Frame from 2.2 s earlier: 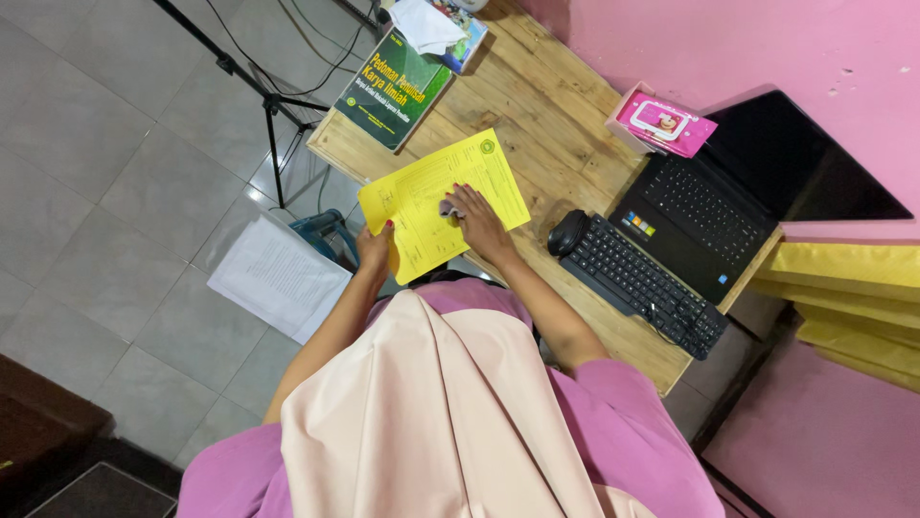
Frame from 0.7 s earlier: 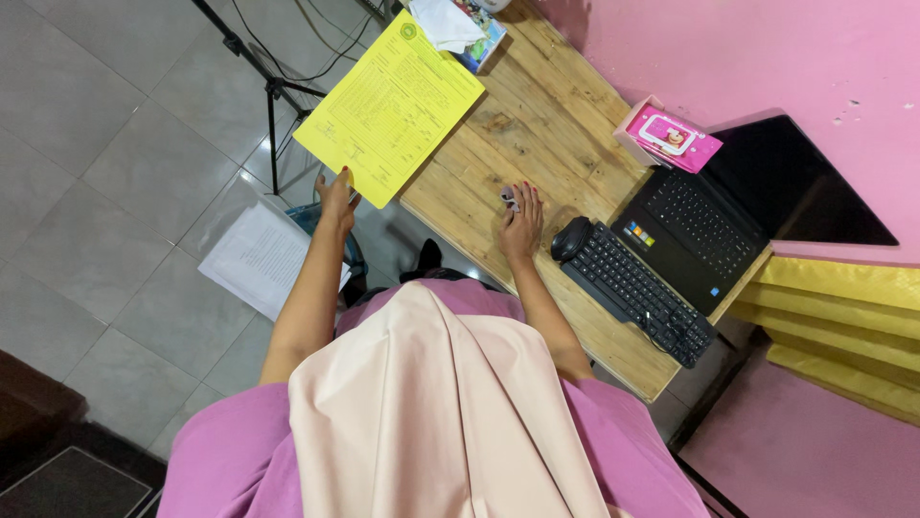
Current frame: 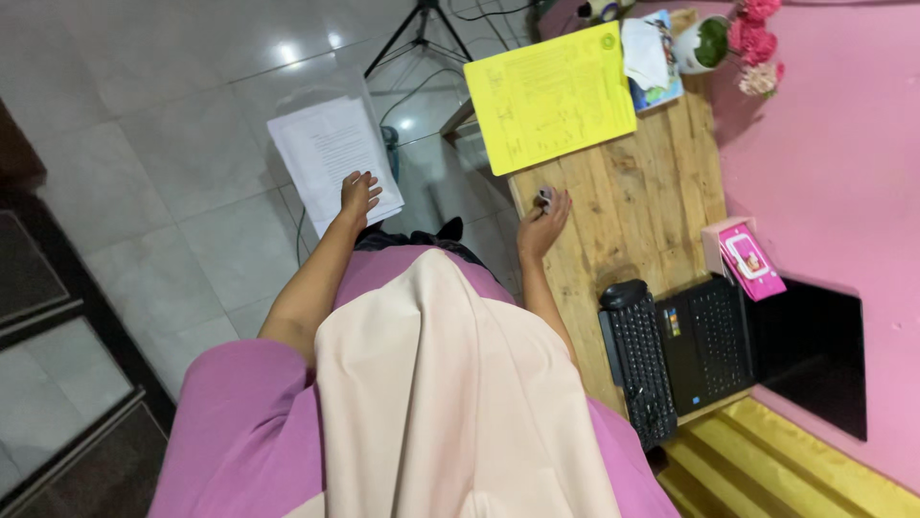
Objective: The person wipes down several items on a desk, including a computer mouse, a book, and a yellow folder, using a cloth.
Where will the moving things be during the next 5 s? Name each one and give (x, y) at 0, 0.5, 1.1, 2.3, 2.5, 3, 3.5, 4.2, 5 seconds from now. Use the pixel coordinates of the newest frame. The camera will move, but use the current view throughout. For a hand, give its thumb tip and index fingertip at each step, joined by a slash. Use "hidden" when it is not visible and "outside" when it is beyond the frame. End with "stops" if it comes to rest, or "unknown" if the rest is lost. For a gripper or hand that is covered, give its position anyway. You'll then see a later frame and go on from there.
small grey cloth: (542, 200) (356, 300) stops
stack of white papers with clear plastic: (331, 161) (286, 221) (209, 239) (240, 210) (243, 212) (239, 216) (224, 221) (215, 216) (179, 169)
thick yellow book with emblem: hidden hidden hidden (322, 232) (324, 240) (316, 237) (298, 242) (300, 273) (273, 235)
thick yellow book with emblem: hidden hidden hidden hidden hidden hidden (359, 239) (366, 267) (289, 247)
left hand: (370, 170)/(361, 168) (289, 253)/(287, 251) (219, 281)/(218, 283) (236, 261)/(227, 256) (238, 261)/(230, 254) (242, 269)/(232, 260) (238, 271)/(221, 261) (242, 271)/(218, 264) (246, 238)/(241, 232)
right hand: (537, 208)/(552, 186) (455, 259)/(465, 244) (301, 272)/(323, 257) (307, 252)/(320, 254) (312, 254)/(327, 263) (307, 258)/(318, 263) (307, 269)/(328, 272) (315, 286)/(334, 291) (303, 253)/(310, 253)

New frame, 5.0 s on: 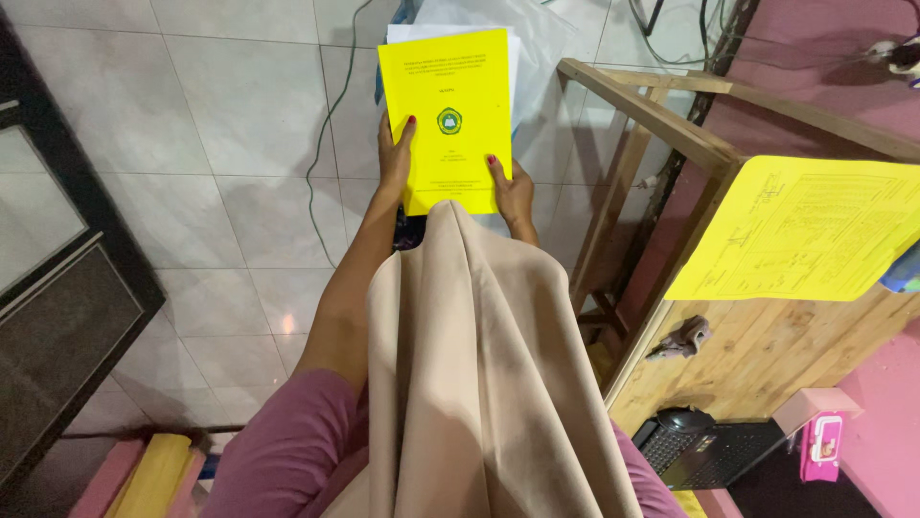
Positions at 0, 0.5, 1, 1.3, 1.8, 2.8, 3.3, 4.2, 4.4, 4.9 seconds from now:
small grey cloth: (681, 338) (681, 338) (681, 338) (681, 338) (681, 338) (786, 379) (818, 392) outside (904, 290) outside
thick yellow book with emblem: (448, 121) (437, 112) (458, 89) (474, 76) (507, 179) (786, 291) (831, 272) (843, 275) (849, 271) (840, 272)
thick yellow book with emblem: (441, 125) (380, 93) (404, 76) (457, 43) stops
left hand: (413, 119)/(400, 103) (418, 135)/(389, 128) (425, 133)/(431, 132) (406, 164)/(411, 161) (373, 144)/(429, 159) (744, 347)/(747, 309) (775, 278)/(768, 254) (753, 293)/(823, 222) stops
right hand: (491, 160)/(494, 157) (482, 167)/(493, 157) (481, 158)/(474, 157) (494, 144)/(488, 143) (543, 221)/(550, 202) (757, 316)/(766, 306) (801, 377)/(796, 374) (856, 282)/(898, 269) (827, 264)/(874, 251) (896, 250)/outside

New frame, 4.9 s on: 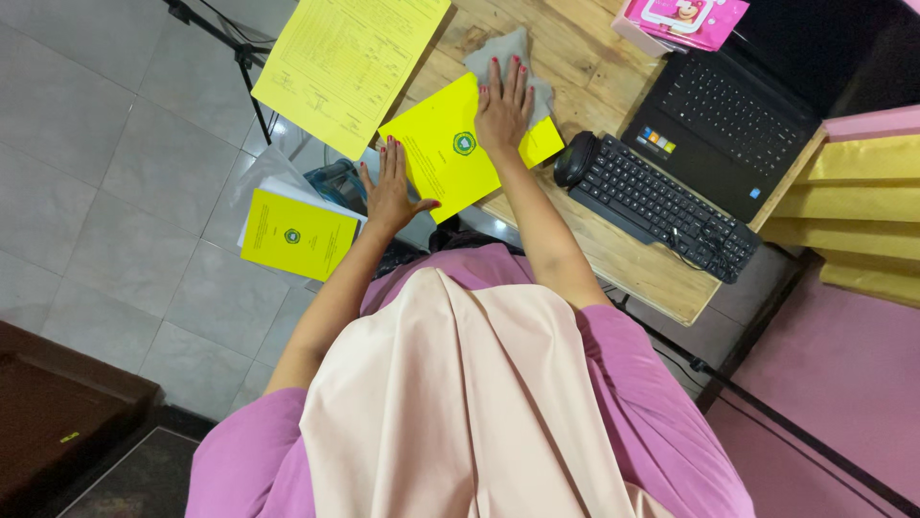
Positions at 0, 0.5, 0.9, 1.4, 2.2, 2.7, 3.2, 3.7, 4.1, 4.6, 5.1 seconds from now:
small grey cloth: (507, 75) (510, 73) (445, 152) (465, 176) (534, 85) (425, 198) (518, 135) (416, 184) (494, 73) (432, 115) (498, 106)
thick yellow book with emblem: (467, 141) (472, 142) (468, 136) (466, 138) (492, 134) (495, 133) (451, 140) (452, 133) (451, 141) stops
left hand: (440, 208)/(395, 145) (424, 226)/(399, 149) (424, 216)/(396, 148) (413, 192)/(424, 158) (446, 184)/(438, 166) (399, 162)/(416, 148) (398, 165)/(394, 159) (364, 173)/(383, 163) (365, 176)/(374, 170) (362, 176)/(365, 182) (451, 185)/(414, 120)
right hand: (486, 92)/(493, 61) (482, 90)/(487, 57) (430, 186)/(421, 157) (459, 206)/(453, 175) (525, 111)/(512, 93) (458, 164)/(449, 157) (527, 132)/(532, 120) (409, 219)/(399, 192) (473, 85)/(482, 52) (412, 144)/(398, 121) (466, 124)/(474, 91)

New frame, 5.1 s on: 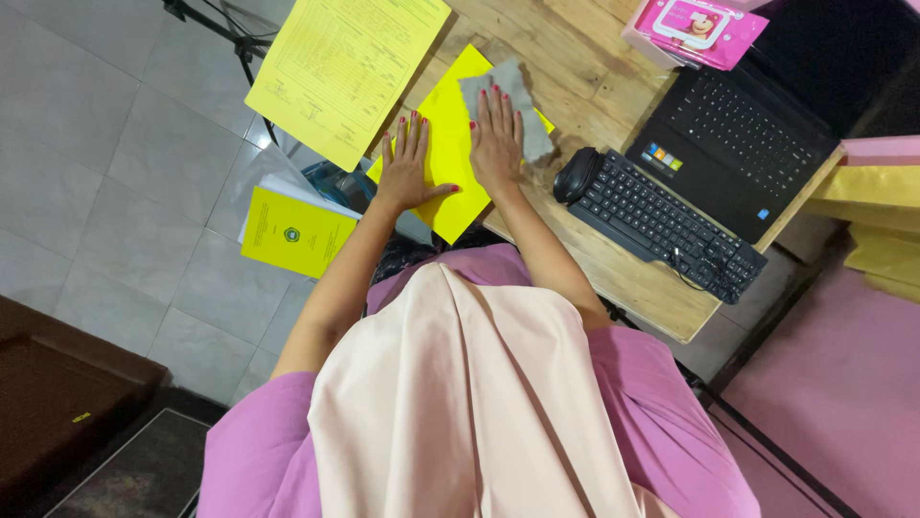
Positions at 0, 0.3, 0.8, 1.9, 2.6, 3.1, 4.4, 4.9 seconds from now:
small grey cloth: (507, 109) (491, 175) (504, 98) (505, 113) hidden hidden hidden (514, 117)
thick yellow book with emblem: (460, 144) (458, 147) hidden (464, 148) (467, 136) (470, 132) (497, 57) outside
left hand: (458, 188)/(422, 121) (449, 168)/(422, 122) unknown
right hand: (474, 126)/(484, 93) (478, 200)/(476, 167) (478, 114)/(479, 80) (481, 132)/(481, 101) (504, 129)/(540, 87) (540, 128)/(551, 106) (524, 103)/(534, 91) (543, 47)/(553, 32)

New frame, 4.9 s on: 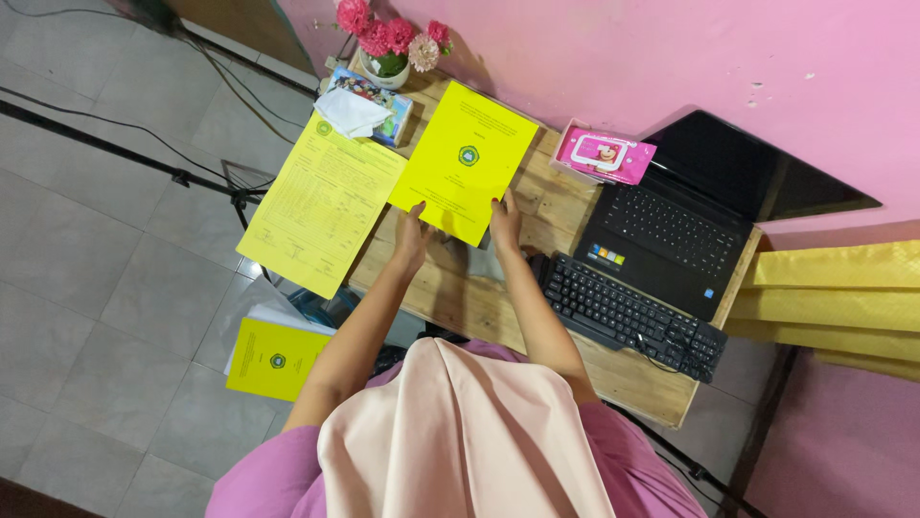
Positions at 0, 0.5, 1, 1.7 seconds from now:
small grey cloth: (474, 259) (474, 259) (448, 301) (427, 319)
left hand: (421, 205)/(420, 197) (429, 201)/(428, 205) (391, 290)/(379, 270) (323, 306)/(284, 311)
right hand: (494, 199)/(500, 186) (498, 199)/(517, 179) (471, 320)/(463, 295) (442, 325)/(450, 297)

